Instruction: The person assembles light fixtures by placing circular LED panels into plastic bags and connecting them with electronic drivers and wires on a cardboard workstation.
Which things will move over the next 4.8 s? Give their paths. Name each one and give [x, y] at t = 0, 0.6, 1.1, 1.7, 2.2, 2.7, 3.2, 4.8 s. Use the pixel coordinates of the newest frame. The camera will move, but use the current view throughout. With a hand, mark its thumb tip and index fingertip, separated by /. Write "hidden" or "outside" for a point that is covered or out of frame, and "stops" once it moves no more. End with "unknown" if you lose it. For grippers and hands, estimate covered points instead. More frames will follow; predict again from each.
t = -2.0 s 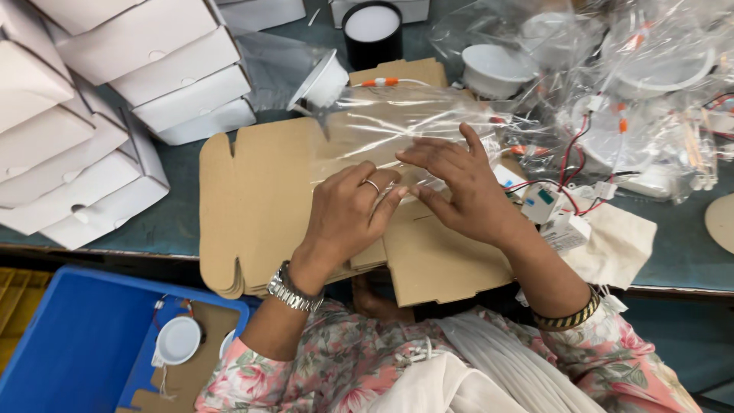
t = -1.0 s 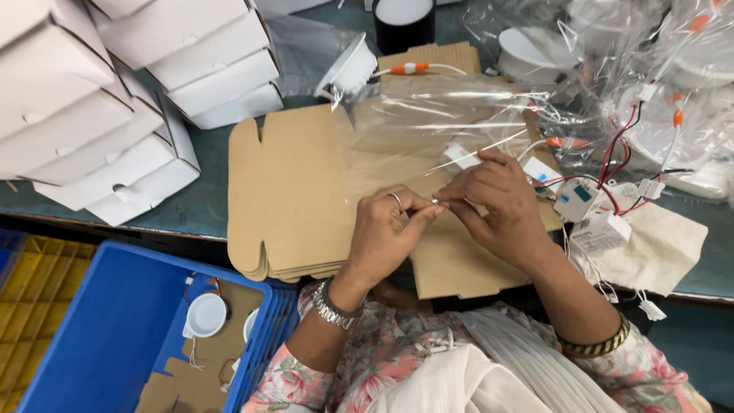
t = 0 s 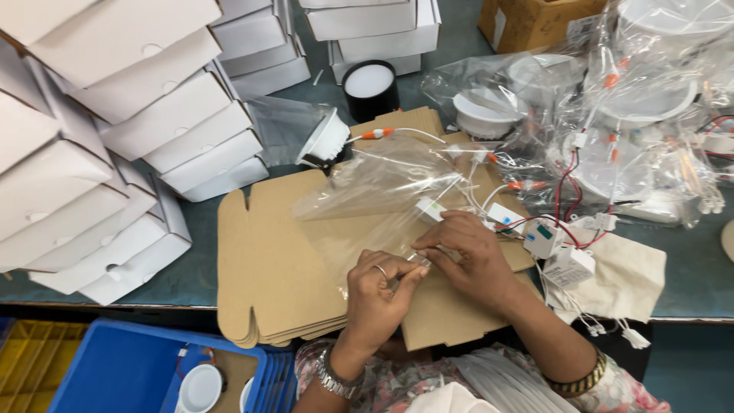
round white LED panel with cable: [325, 138] [325, 138] [325, 138] [325, 138] [325, 138] [325, 138] [325, 138] [384, 28]
clear plastic bag: [384, 206] [365, 211] [367, 211] [371, 194] [371, 205] [373, 204] [409, 189] [390, 219]
white LED driver with wires: [431, 210] [431, 210] [431, 210] [431, 210] [431, 210] [431, 210] hidden [427, 269]
left hand: [422, 270]/[415, 269] [407, 261]/[402, 256] [412, 267]/[392, 271] [367, 233]/[362, 243] [365, 287]/[374, 275] [348, 278]/[353, 229] [395, 292]/[408, 239] [365, 272]/[345, 217]
right hand: [425, 252]/[420, 245] [419, 252]/[416, 244] [418, 254]/[412, 242] [407, 268]/[408, 264] [415, 289]/[409, 285] [407, 290]/[386, 273] [386, 211]/[374, 180] [411, 59]/[418, 44]

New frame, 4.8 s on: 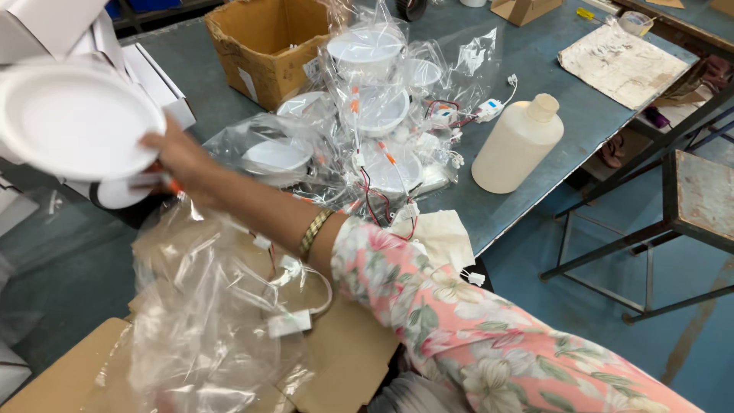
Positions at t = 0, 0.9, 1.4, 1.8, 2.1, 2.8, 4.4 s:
round white LED panel with cable: [78, 122] [226, 318] [153, 256] [181, 214] [108, 363] [222, 225] [236, 117]
clear plastic bag: [206, 315] [133, 304] [211, 272] [243, 245] [173, 339] [250, 241] [258, 121]
white LED driver with wires: [289, 324] [323, 341] [301, 371] [280, 399] outside hidden [273, 328]
left hand: [207, 391]/[144, 352] [176, 398]/[133, 325] [349, 353]/[354, 300] outside [164, 354]/[166, 332] [193, 383]/[113, 364] outside
right hand: [143, 138]/[146, 119] [255, 290]/[235, 271] [193, 274]/[201, 246] [234, 254]/[237, 226] [232, 383]/[212, 346] [245, 240]/[240, 221] [194, 69]/[195, 45]

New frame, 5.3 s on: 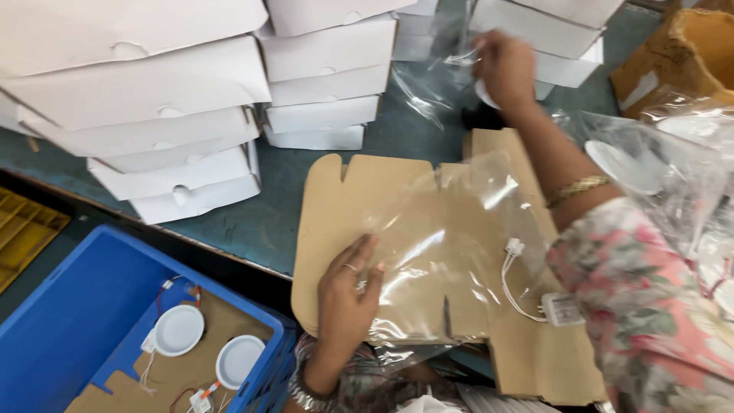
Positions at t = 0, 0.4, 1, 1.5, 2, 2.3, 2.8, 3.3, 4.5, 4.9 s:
clear plastic bag: [442, 258] [408, 267] [429, 271] [410, 288] [388, 285] [415, 289] [388, 264] [394, 270] [531, 226] [466, 105]
left hand: [379, 267]/[372, 237] [357, 284]/[338, 247] [346, 267]/[349, 241] [329, 258]/[323, 230] [316, 272]/[267, 215] [355, 269]/[328, 201] [304, 262]/[248, 210] [307, 275]/[293, 237] [421, 226]/[416, 200] [429, 63]/[437, 24]
right hand: [486, 48]/[476, 48] [713, 27]/[705, 40] [398, 308]/[386, 277] [417, 263]/[414, 220] [437, 225]/[451, 168] [439, 189]/[462, 136] [446, 172]/[456, 132] [459, 206]/[461, 166] [447, 373]/[426, 325] [545, 357]/[530, 319]

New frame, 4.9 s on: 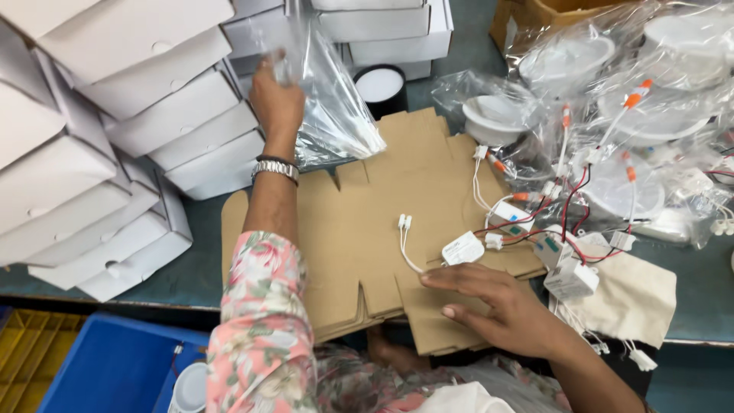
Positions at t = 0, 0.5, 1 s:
left hand: [288, 76]/[276, 40] [306, 102]/[287, 47] [263, 269]/[212, 248]
right hand: [447, 312]/[425, 281] [458, 294]/[443, 272] [443, 314]/[427, 286]

